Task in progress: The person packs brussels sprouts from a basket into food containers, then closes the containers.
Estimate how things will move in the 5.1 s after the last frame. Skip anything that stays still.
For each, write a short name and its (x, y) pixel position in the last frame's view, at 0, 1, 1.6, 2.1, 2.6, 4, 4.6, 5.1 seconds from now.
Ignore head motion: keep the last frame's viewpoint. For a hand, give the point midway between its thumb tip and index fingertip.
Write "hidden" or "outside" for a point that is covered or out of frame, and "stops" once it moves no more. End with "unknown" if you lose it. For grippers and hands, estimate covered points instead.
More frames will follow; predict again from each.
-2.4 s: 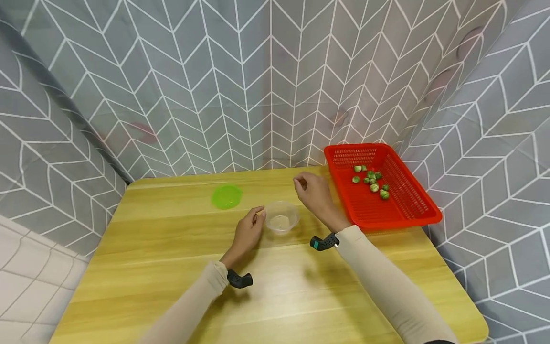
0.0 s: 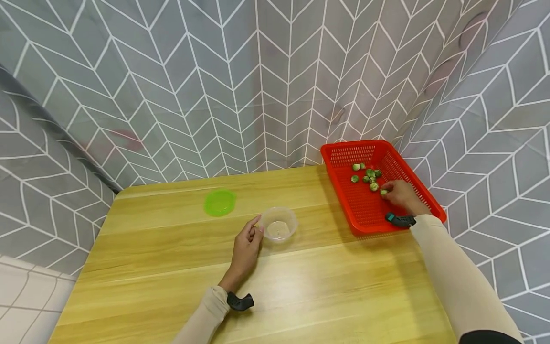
pale green brussels sprout: (383, 193) (381, 188) (359, 174) (331, 182) (314, 193) (276, 214) (270, 223) (268, 227)
right hand: (384, 193) (382, 188) (361, 176) (331, 183) (315, 193) (274, 216) (269, 226) (266, 229)

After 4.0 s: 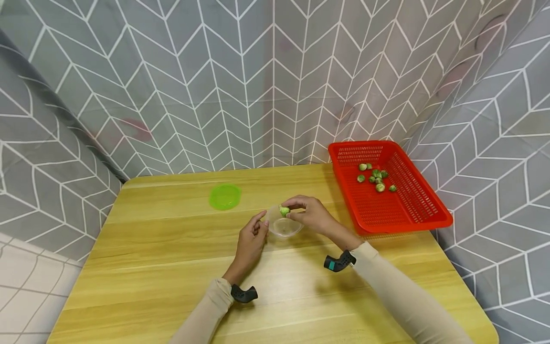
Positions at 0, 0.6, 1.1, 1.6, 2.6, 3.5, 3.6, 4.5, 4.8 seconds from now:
pale green brussels sprout: (284, 210) (278, 219) (275, 223) (275, 225) stops
right hand: (281, 212) (276, 222) (273, 225) (272, 228) (272, 224) (300, 193) (309, 188) (366, 167) (374, 170)

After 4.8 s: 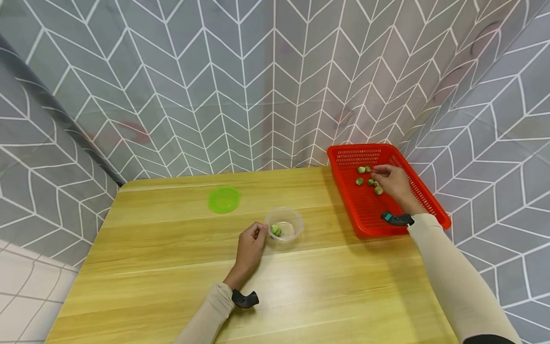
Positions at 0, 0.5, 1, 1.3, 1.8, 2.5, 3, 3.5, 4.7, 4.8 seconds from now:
pale green brussels sprout: (378, 190) (378, 190) (378, 190) (378, 190) (378, 190) (376, 187) (372, 182) (368, 181) (348, 179) (344, 181)
right hand: (373, 172) (381, 181) (382, 186) (382, 188) (381, 188) (379, 186) (377, 182) (372, 180) (350, 177) (346, 179)

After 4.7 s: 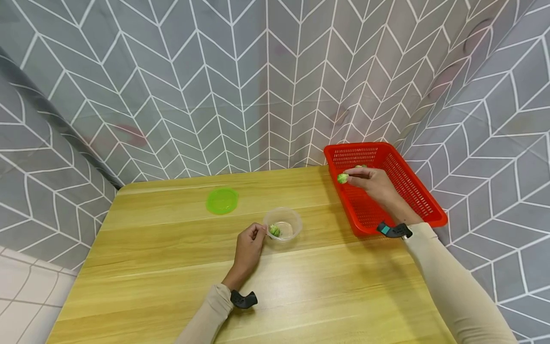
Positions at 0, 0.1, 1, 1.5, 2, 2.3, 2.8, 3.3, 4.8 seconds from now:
pale green brussels sprout: (342, 178) (338, 180) (307, 197) (296, 206) (285, 218) (281, 222) (277, 230) (277, 232) (282, 233)
right hand: (346, 176) (342, 178) (310, 195) (298, 205) (287, 215) (282, 221) (277, 229) stops

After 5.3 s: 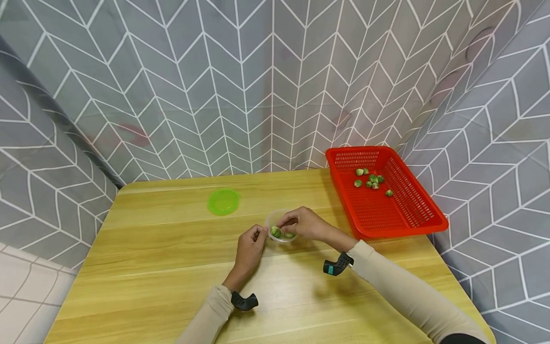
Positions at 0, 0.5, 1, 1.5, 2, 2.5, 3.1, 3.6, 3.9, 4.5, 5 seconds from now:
right hand: (278, 230) (284, 223) (293, 214) (307, 204) (324, 193) (345, 182) (363, 172) (367, 170) (371, 170) (376, 174) (375, 176)

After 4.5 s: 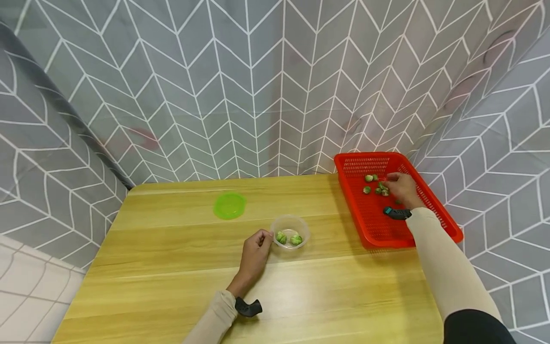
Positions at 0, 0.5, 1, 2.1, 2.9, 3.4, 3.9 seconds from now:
small green brussels sprout: (382, 184) (382, 184) (382, 183) (382, 184) (379, 183) (374, 183) (370, 183)
right hand: (386, 180) (385, 182) (382, 184) (383, 185) (379, 182) (375, 180) (370, 181)

